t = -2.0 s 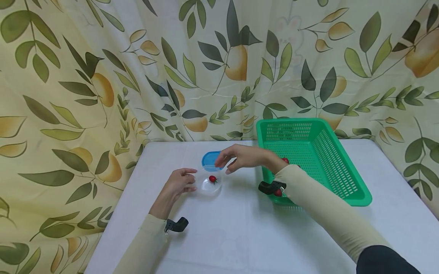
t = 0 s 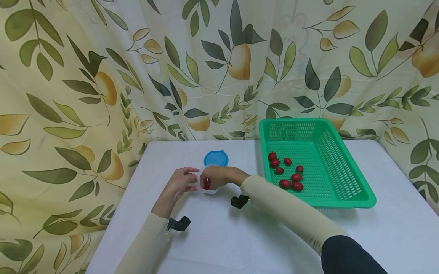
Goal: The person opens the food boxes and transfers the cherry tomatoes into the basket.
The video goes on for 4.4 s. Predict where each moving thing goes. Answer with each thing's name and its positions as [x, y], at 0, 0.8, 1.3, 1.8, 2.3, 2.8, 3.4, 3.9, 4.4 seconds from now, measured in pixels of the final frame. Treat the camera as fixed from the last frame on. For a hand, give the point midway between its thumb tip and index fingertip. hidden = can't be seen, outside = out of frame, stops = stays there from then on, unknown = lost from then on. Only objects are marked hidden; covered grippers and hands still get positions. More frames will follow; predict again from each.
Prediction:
red cherry tomato: [206, 184] [207, 185] [209, 182] [216, 177] [226, 174] [240, 169] [261, 163] [275, 163] [284, 162]
right hand: [214, 190] [214, 189] [215, 185] [222, 181] [232, 176] [246, 172] [267, 165] [282, 164] [291, 163]

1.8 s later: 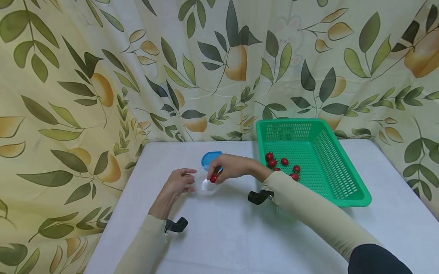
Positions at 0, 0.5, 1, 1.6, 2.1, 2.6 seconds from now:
red cherry tomato: [213, 178] [223, 175] [237, 170] [258, 164] [272, 163] [281, 162]
right hand: [219, 181] [230, 177] [244, 172] [264, 165] [279, 164] [288, 163]

